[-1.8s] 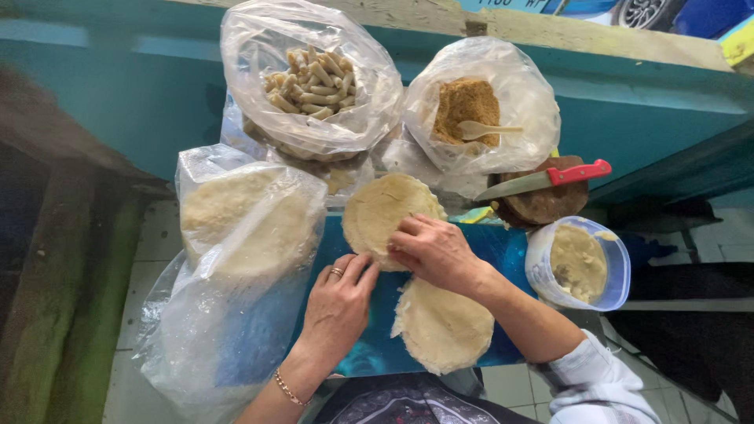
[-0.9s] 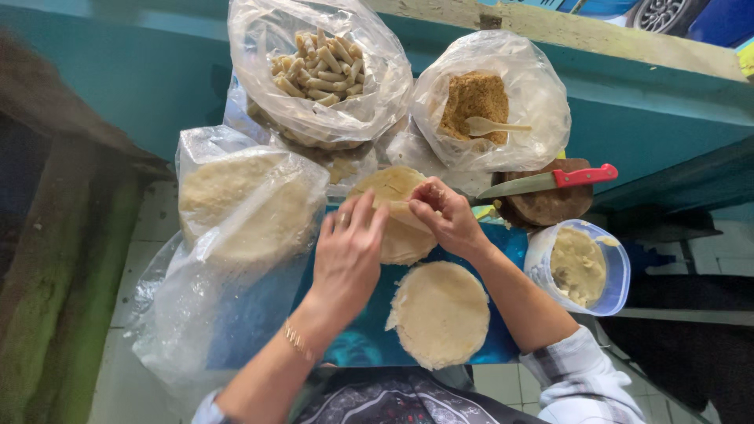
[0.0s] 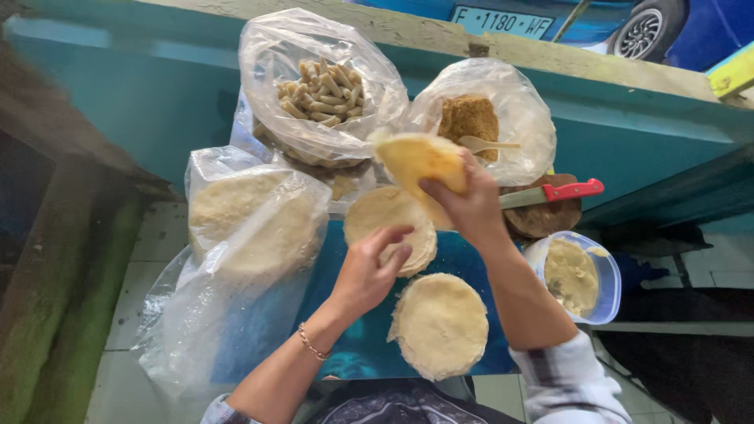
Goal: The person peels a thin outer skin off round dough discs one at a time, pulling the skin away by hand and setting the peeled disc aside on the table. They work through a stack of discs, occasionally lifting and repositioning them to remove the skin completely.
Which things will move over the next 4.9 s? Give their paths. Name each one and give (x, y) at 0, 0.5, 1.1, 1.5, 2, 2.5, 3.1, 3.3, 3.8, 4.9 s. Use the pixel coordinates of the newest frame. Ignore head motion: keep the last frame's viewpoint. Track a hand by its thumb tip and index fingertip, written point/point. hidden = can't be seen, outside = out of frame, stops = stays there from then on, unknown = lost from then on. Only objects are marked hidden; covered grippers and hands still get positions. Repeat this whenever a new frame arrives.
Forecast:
thin round dough wrapper: (422, 168) (438, 235) (407, 221) (407, 232) (406, 228) (407, 232) (406, 233) (417, 232) (395, 256) (412, 241)
left hand: (407, 251)/(407, 234) (399, 248)/(404, 230) (374, 241)/(368, 213) (393, 261)/(386, 229) (392, 257)/(383, 235) (394, 258)/(389, 236) (398, 258)/(396, 245) (405, 266)/(407, 254) (401, 256)/(397, 242) (399, 259)/(405, 253)
right hand: (425, 179)/(434, 158) (466, 225)/(450, 209) (433, 233)/(436, 203) (416, 237)/(428, 208) (404, 263)/(407, 250) (413, 251)/(414, 247) (415, 264)/(416, 255) (413, 271)/(428, 264) (412, 268)/(418, 235) (428, 258)/(436, 242)

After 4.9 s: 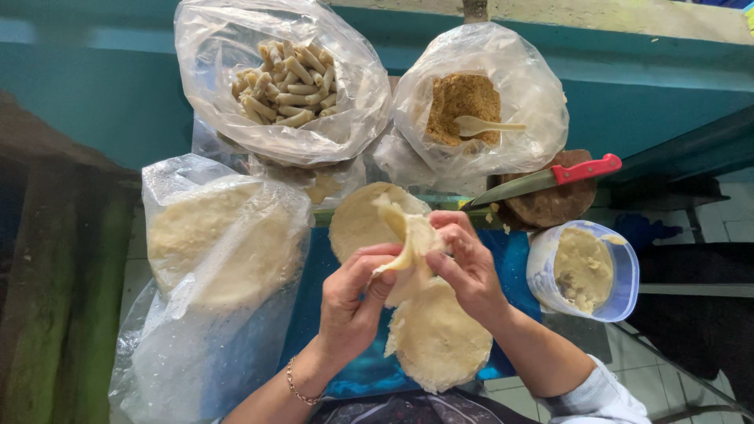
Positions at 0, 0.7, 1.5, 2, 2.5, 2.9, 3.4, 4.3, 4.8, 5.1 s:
thin round dough wrapper: (408, 245) (414, 272) (404, 265) (378, 251) (348, 252) (348, 254) (349, 257) (364, 262) (399, 278) (400, 251)
thin round dough wrapper: hidden (462, 252) (440, 259) (470, 240) (481, 318) (437, 332) (441, 331) (442, 334) (439, 344) (439, 344)
left hand: (394, 271)/(400, 262) (386, 281)/(396, 261) (391, 272)/(393, 261) (349, 261)/(348, 238) (327, 252)/(322, 230) (331, 250)/(327, 227) (338, 253)/(336, 234) (354, 252)/(354, 225) (370, 261)/(399, 244) (368, 257)/(389, 247)
right hand: (428, 260)/(436, 241) (442, 252)/(453, 243) (432, 251)/(434, 242) (492, 219)/(498, 214) (493, 304)/(482, 303) (449, 317)/(449, 301) (476, 337)/(478, 298) (469, 392)/(473, 371) (425, 267)/(430, 224) (423, 222)/(422, 213)

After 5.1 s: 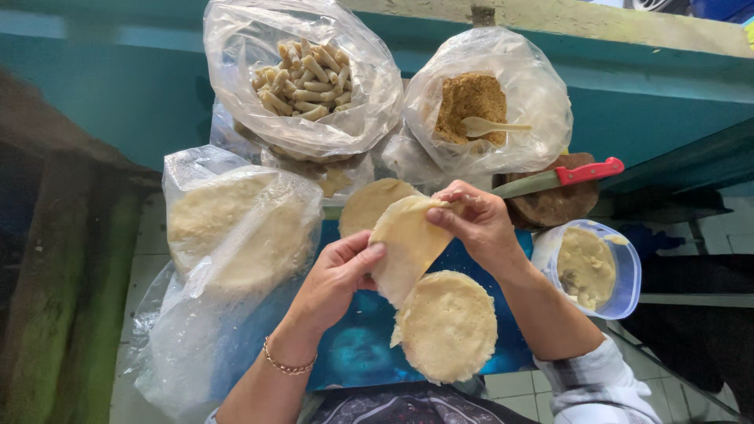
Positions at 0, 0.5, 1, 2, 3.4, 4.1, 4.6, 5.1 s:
thin round dough wrapper: (408, 244) (391, 231) (400, 234) (402, 260) (394, 254) (388, 253) (394, 259) (391, 259)
left hand: (377, 248)/(397, 240) (374, 243)/(383, 226) (398, 259)/(400, 238) (395, 260)/(396, 252) (391, 254)/(385, 246) (399, 275)/(385, 249) (394, 267)/(390, 263) (378, 257)/(385, 259)
right hand: (431, 215)/(430, 207) (397, 276)/(406, 252) (403, 271)/(412, 243) (413, 244)/(420, 229) (415, 249)/(429, 232) (413, 264)/(421, 245) (411, 252)/(422, 238) (428, 237)/(442, 223)

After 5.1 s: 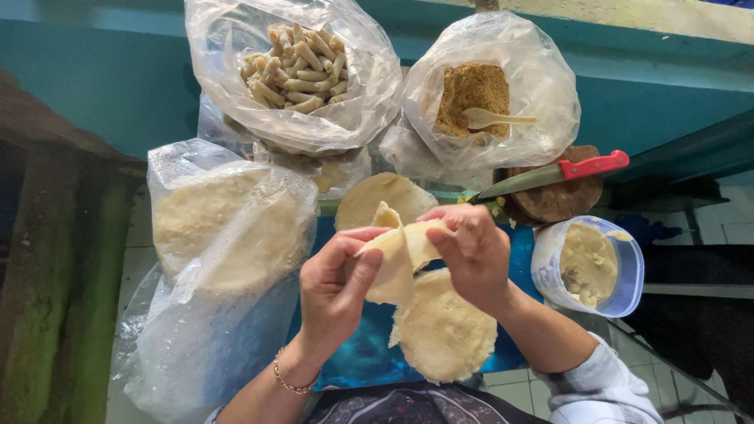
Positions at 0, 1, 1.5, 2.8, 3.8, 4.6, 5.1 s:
thin round dough wrapper: (389, 257) (389, 246) (353, 245) (389, 253) (395, 263) (395, 251) (389, 254)
thin round dough wrapper: (424, 241) (444, 235) (465, 317) (445, 330) stops
left hand: (375, 255)/(382, 257) (358, 257)/(363, 251) (326, 246)/(327, 242) (383, 252)/(383, 226) (393, 262)/(392, 262) (381, 250)/(379, 249) (384, 246)/(383, 247)
right hand: (427, 233)/(442, 219) (466, 208)/(474, 203) (478, 293)/(474, 289) (390, 270)/(400, 246) (414, 250)/(411, 244) (413, 241)/(414, 232) (410, 254)/(415, 238)

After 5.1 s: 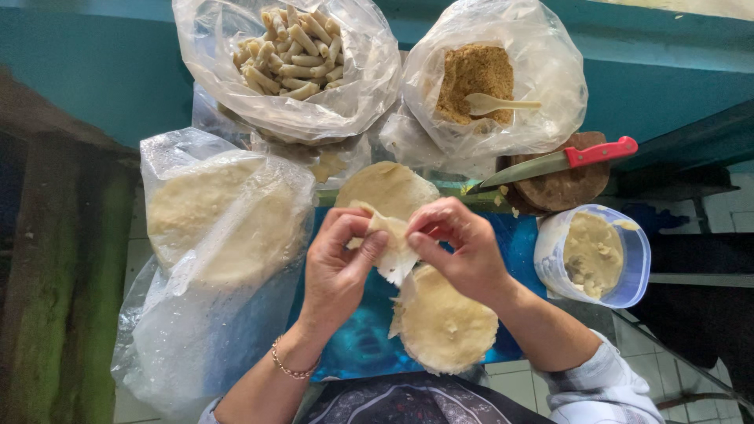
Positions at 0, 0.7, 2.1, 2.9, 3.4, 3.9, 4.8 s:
thin round dough wrapper: (389, 241) (392, 222) (386, 242) (330, 231) (324, 234) (325, 237) (358, 254)
thin round dough wrapper: hidden (424, 207) (465, 209) (489, 263) (447, 310) (446, 337) (442, 316)
left hand: (384, 234)/(383, 234) (366, 236)/(362, 221) (364, 230)/(368, 231) (321, 215)/(323, 204) (320, 218)/(322, 208) (323, 218)/(323, 210) (372, 247)/(375, 236)
right hand: (411, 242)/(416, 224) (433, 210)/(447, 203) (507, 179)/(499, 171) (506, 273)/(505, 265) (451, 360)/(434, 336) (479, 335)/(482, 316) (447, 284)/(455, 260)

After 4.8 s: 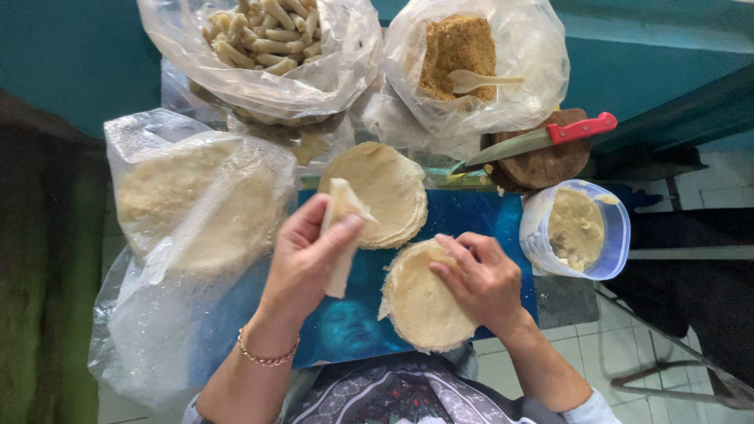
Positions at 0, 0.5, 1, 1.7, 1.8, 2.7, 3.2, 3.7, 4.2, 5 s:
thin round dough wrapper: (343, 233) (412, 301) (452, 258) (429, 289) (429, 290) (431, 294) stops
thin round dough wrapper: (430, 294) (439, 310) (439, 310) hidden hidden hidden hidden hidden hidden hidden
left hand: (356, 225)/(360, 214) (413, 289)/(419, 275) (431, 284)/(437, 274) (402, 336)/(417, 320) (403, 337)/(417, 320) (415, 352)/(420, 334) (409, 348)/(419, 333) (406, 350)/(415, 338) (425, 336)/(433, 314) (415, 312)/(418, 274)
right hand: (434, 263)/(441, 238) (461, 275)/(430, 249) (470, 272)/(481, 258) (478, 302)/(464, 290) (479, 304)/(469, 287) (470, 280)/(473, 270) (467, 284)/(473, 274) (454, 345)/(450, 332) (481, 283)/(481, 270) (462, 271)/(468, 260)

